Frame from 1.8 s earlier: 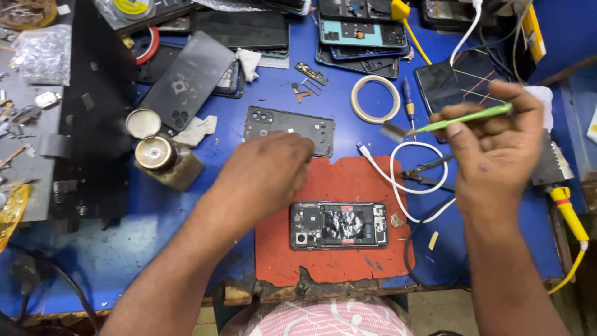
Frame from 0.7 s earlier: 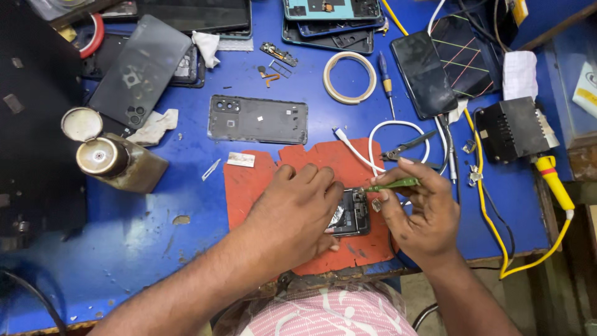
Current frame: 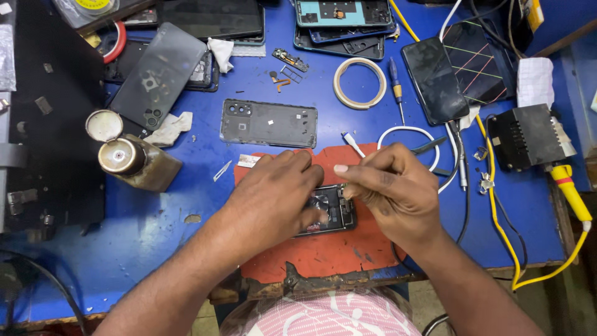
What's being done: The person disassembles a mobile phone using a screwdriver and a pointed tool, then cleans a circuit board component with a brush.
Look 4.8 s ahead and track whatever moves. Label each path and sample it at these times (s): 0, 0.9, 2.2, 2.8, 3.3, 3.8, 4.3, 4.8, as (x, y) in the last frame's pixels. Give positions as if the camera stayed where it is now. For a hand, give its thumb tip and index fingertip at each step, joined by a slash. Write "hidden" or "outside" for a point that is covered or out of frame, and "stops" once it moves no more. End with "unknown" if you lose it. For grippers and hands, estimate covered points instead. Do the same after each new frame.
green precision screwdriver: (347, 185) (343, 186) (350, 185) (373, 179) (370, 177) (354, 185) (358, 180) (353, 184)
left hand: (321, 225)/(315, 184) (318, 201)/(316, 190) (323, 198)/(319, 189) (341, 195)/(339, 184) (332, 192)/(331, 185) (335, 189)/(328, 184) (336, 189)/(332, 185) (333, 198)/(334, 193)
right hand: (343, 190)/(342, 167) (351, 186)/(339, 177) (370, 191)/(348, 160) (379, 176)/(384, 151) (367, 174)/(370, 148) (361, 187)/(354, 174) (374, 178)/(358, 166) (373, 189)/(352, 171)

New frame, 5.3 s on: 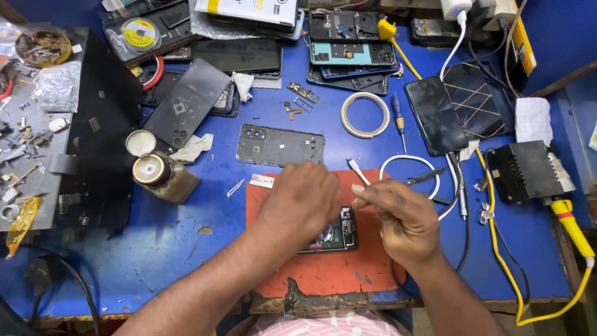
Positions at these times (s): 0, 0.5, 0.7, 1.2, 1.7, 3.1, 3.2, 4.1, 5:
green precision screwdriver: (358, 199) (354, 196) (353, 199) (357, 196) (364, 197) (377, 204) (369, 209) (333, 134) (389, 164)
left hand: (330, 203)/(327, 197) (285, 148)/(285, 144) (281, 147)/(287, 141) (305, 172)/(315, 164) (324, 191)/(328, 187) (321, 221)/(320, 205) (322, 222)/(320, 205) (256, 122)/(259, 117) (331, 185)/(326, 175)
right hand: (370, 202)/(357, 188) (375, 206)/(354, 184) (370, 202)/(353, 188) (373, 207)/(356, 182) (374, 204)/(359, 174) (361, 208)/(371, 192) (356, 216)/(354, 199) (325, 143)/(335, 116) (377, 169)/(406, 145)

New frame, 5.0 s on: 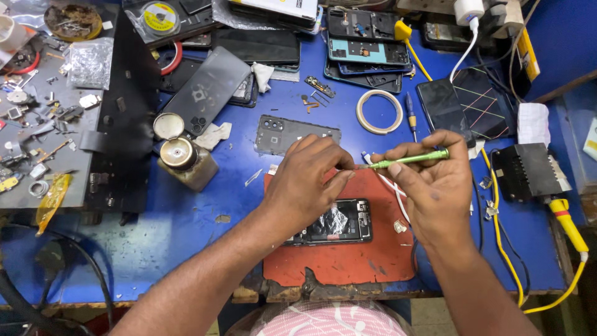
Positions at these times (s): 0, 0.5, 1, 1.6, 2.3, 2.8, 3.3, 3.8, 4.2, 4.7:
green precision screwdriver: (407, 160) (409, 181) (393, 199) (386, 195) (381, 194) (379, 195) (373, 199) (368, 223) (388, 221) (368, 228)
opened black phone with exposed battery: (325, 222) (325, 222) (327, 222) (326, 222) (325, 222) (324, 222) (322, 223) (335, 221) (338, 220) (347, 220)
left hand: (351, 178)/(348, 168) (355, 184)/(351, 177) (344, 213)/(342, 194) (339, 216)/(336, 199) (339, 216)/(336, 199) (338, 216)/(335, 199) (331, 180)/(328, 171) (315, 152)/(310, 148) (290, 202)/(291, 196) (304, 217)/(305, 198)
right hand: (395, 164)/(424, 142) (392, 183)/(422, 169) (383, 205)/(397, 186) (373, 202)/(385, 184) (368, 200)/(382, 182) (367, 199)/(377, 180) (365, 203)/(358, 177) (349, 247)/(344, 196) (433, 209)/(393, 210) (363, 238)/(380, 211)

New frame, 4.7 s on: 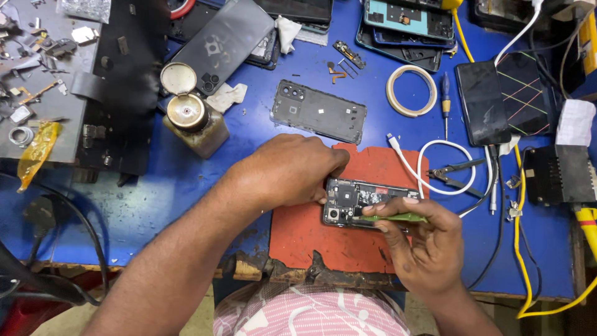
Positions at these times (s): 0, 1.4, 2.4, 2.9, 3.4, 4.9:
green precision screwdriver: (392, 217) (363, 219) (364, 221) (388, 222) (392, 205) (368, 203)
left hand: (322, 196)/(325, 177) (338, 178)/(339, 170) (345, 183)/(347, 176) (341, 204)/(351, 193) (336, 141)/(341, 136) (347, 135)/(348, 126)
right hand: (383, 226)/(409, 201) (384, 230)/(370, 220) (379, 230)/(370, 215) (390, 224)/(401, 206) (389, 204)/(396, 184) (384, 207)/(371, 198)

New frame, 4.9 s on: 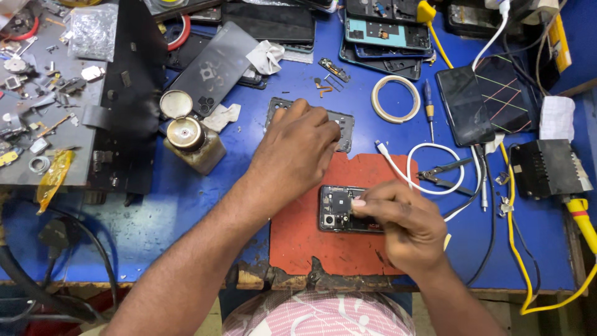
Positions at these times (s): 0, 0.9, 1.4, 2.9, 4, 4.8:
green precision screwdriver: (357, 209) (356, 212) (389, 190) (356, 187) (373, 185) (372, 185)
left hand: (333, 147)/(333, 138) (337, 170)/(341, 161) (338, 174)/(341, 168) (334, 184)/(338, 182) (336, 195)/(342, 185) (328, 186)/(335, 184)
right hand: (375, 212)/(358, 204) (378, 215)/(361, 199) (394, 187)/(403, 163) (378, 191)/(358, 177) (378, 184)/(383, 161) (375, 185)/(376, 160)

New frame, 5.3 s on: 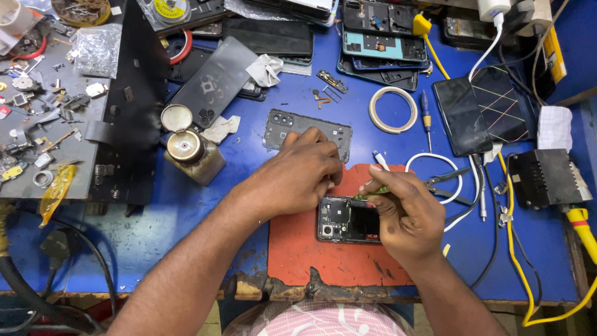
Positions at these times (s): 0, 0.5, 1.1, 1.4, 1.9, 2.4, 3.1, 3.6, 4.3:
green precision screwdriver: (369, 194) (363, 192) (331, 200) (331, 196) (330, 192) (336, 192) (368, 176) (358, 192) (327, 212)
left hand: (324, 186)/(330, 186) (322, 183)/(329, 185) (311, 197)/(311, 194) (315, 200)/(313, 192) (311, 201)/(309, 194) (312, 200)/(313, 194) (328, 181)/(331, 173) (308, 134)/(317, 132) (319, 183)/(324, 181)
right hand: (375, 193)/(374, 169) (369, 189)/(369, 169) (343, 204)/(331, 192) (344, 194)/(324, 182) (354, 194)/(328, 180) (355, 195)/(330, 172) (376, 172)/(383, 154) (358, 188)/(361, 169) (337, 212)/(324, 196)

